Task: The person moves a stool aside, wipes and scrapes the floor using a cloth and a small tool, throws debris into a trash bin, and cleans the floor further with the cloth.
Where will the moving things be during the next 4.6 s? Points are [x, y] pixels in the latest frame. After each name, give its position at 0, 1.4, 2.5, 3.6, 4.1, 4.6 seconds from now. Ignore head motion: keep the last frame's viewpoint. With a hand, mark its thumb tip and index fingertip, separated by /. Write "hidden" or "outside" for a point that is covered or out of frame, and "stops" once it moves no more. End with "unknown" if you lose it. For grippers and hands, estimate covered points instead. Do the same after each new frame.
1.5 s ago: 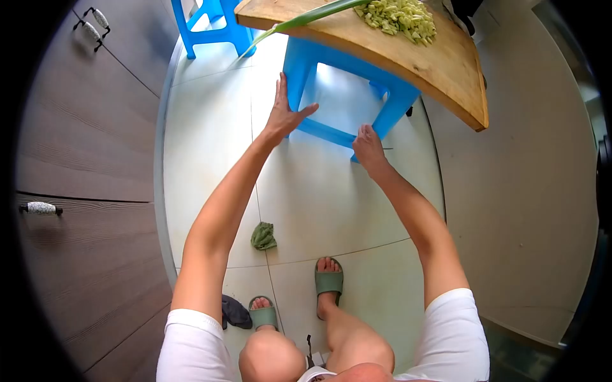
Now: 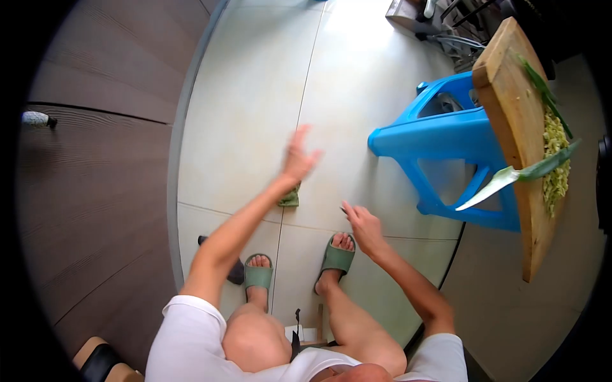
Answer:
green cloth: [290, 196] [290, 192] [279, 215] [279, 201] stops
small thin metal scraper: [344, 210] hidden hidden [306, 206] [308, 204] [302, 199]
left hand: [320, 151]/[309, 126] [224, 171]/[206, 161] unknown
right hand: [350, 218]/[345, 209] [296, 180]/[296, 181] [293, 206]/[294, 208] [293, 183]/[293, 188] stops

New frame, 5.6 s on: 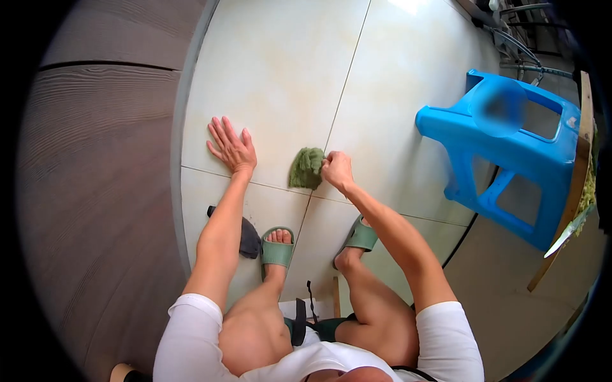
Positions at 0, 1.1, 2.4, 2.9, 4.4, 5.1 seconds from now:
green cloth: [306, 168] [299, 185] [299, 185] [337, 66] [347, 54] [354, 29]
small thin metal scraper: [324, 159] [323, 200] [377, 85] [352, 44] hidden hidden
right hand: [327, 157]/[327, 160] [327, 203]/[326, 208] [380, 91]/[378, 82] [356, 50]/[353, 42] [363, 39]/[365, 41] [369, 19]/[370, 19]

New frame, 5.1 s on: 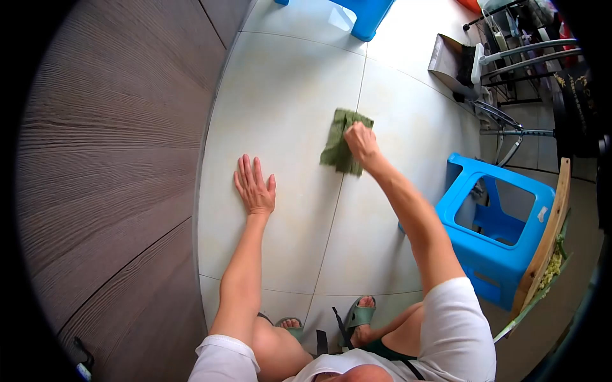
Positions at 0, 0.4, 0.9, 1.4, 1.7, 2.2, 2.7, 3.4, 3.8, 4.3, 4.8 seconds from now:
green cloth: [341, 141] [344, 132] [341, 133] [338, 163] [333, 183] [364, 85] [299, 257] [349, 162] [346, 161] stops
right hand: [355, 136]/[356, 135] [356, 128]/[356, 129] [356, 134]/[355, 135] [348, 171]/[349, 168] [339, 195]/[344, 183] [372, 88]/[371, 80] [317, 262]/[307, 260] [361, 156]/[357, 150] [358, 160]/[356, 156] [353, 159]/[354, 155] [352, 156]/[352, 153]

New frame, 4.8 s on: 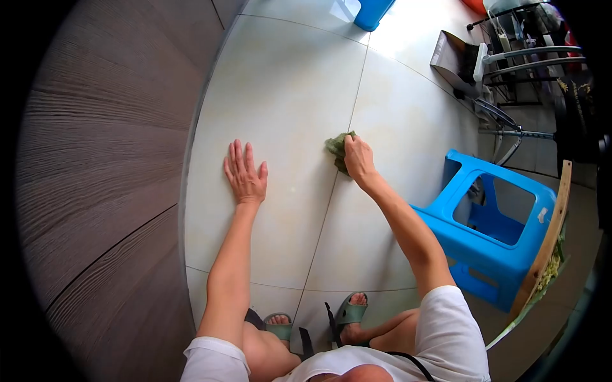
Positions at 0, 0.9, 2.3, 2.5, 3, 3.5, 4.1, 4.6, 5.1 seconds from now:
green cloth: [338, 150] [339, 155] [337, 143] [334, 138] [414, 137] [429, 127] [341, 83] [286, 279] [417, 173]
right hand: [350, 146]/[349, 144] [351, 144]/[349, 142] [355, 120]/[354, 121] [342, 131]/[348, 124] [419, 134]/[421, 128] [433, 124]/[440, 125] [348, 91]/[346, 84] [296, 269]/[289, 264] [426, 167]/[431, 168]

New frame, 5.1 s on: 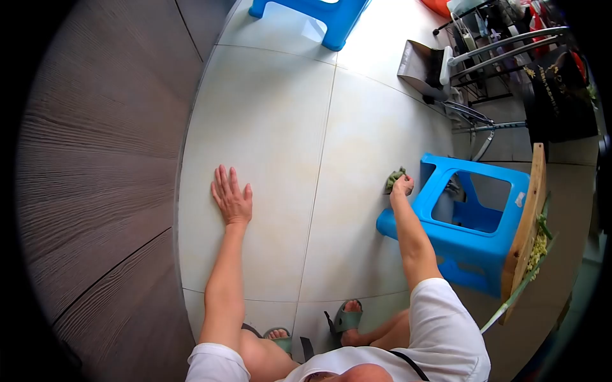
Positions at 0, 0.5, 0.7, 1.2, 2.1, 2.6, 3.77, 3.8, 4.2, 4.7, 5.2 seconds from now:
green cloth: [394, 180] [323, 116] [266, 112] [242, 175] [318, 199] [301, 291] [288, 311] [297, 303] [332, 270] [269, 316] [361, 226]
small thin metal scraper: hidden hidden hidden [244, 168] [332, 191] hidden [319, 316] [319, 317] hidden hidden hidden
right hand: [402, 173]/[407, 173] [322, 118]/[328, 112] [272, 115]/[271, 107] [257, 180]/[243, 171] [325, 202]/[320, 197] [310, 287]/[301, 285] [296, 305]/[291, 298] [305, 298]/[300, 291] [335, 273]/[341, 259] [282, 317]/[277, 314] [360, 235]/[359, 225]

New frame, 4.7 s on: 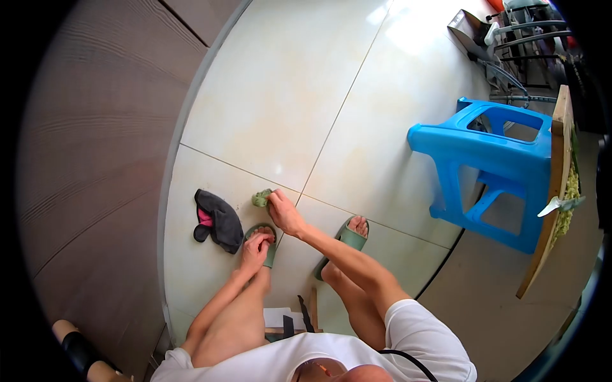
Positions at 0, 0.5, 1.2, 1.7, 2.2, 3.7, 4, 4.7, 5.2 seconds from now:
green cloth: [262, 198] [393, 128] [332, 126] [255, 83] [259, 89] [217, 129] [188, 178] [198, 156] [190, 165]
dark gray and pink cloth: [219, 221] [219, 221] [219, 221] [219, 221] [219, 221] [219, 221] [207, 229] [202, 248] [203, 247]
left hand: [265, 241]/[271, 237] [263, 241]/[269, 237] [264, 242]/[269, 236] [259, 237]/[262, 230] [214, 217]/[180, 197] [228, 225]/[206, 200] [215, 239]/[210, 226] [207, 248]/[198, 240] [207, 248]/[198, 241]
right hand: [277, 205]/[273, 198] [390, 137]/[391, 127] [335, 128]/[330, 117] [264, 89]/[259, 84] [264, 89]/[257, 83] [218, 137]/[211, 129] [198, 184]/[194, 182] [203, 163]/[197, 158] [199, 170]/[194, 166]

